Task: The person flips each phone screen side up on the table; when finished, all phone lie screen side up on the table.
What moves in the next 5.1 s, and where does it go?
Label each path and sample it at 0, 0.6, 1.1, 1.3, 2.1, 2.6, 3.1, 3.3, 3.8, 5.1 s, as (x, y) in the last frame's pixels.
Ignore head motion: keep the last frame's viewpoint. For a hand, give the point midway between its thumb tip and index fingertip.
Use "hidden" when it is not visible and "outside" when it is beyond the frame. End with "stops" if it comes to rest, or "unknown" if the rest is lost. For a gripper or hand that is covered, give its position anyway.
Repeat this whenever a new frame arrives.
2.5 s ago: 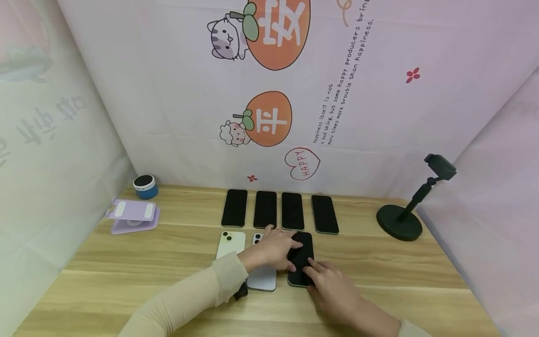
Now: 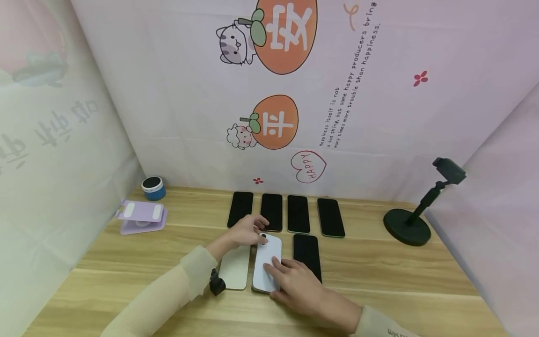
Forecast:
left hand: (274, 234) (269, 237) (266, 232) (269, 231) (292, 235) (295, 236) (281, 251) (277, 255) (272, 258) (239, 249)
right hand: (272, 280) (272, 276) (278, 260) (281, 255) (288, 257) (290, 261) (292, 263) (289, 268) (277, 281) (238, 279)

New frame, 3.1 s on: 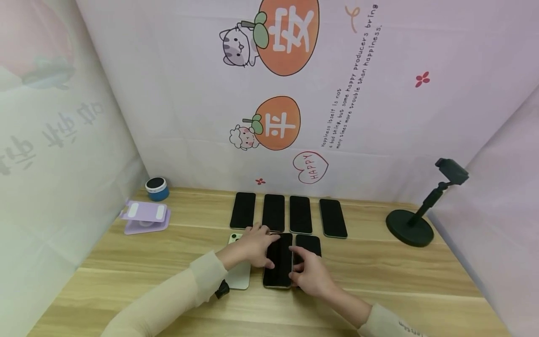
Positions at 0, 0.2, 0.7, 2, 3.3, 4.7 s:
left hand: (283, 251) (279, 255) (275, 258) (242, 249) (240, 232) (247, 224)
right hand: (294, 263) (291, 268) (280, 281) (240, 279) (240, 272) (255, 252)

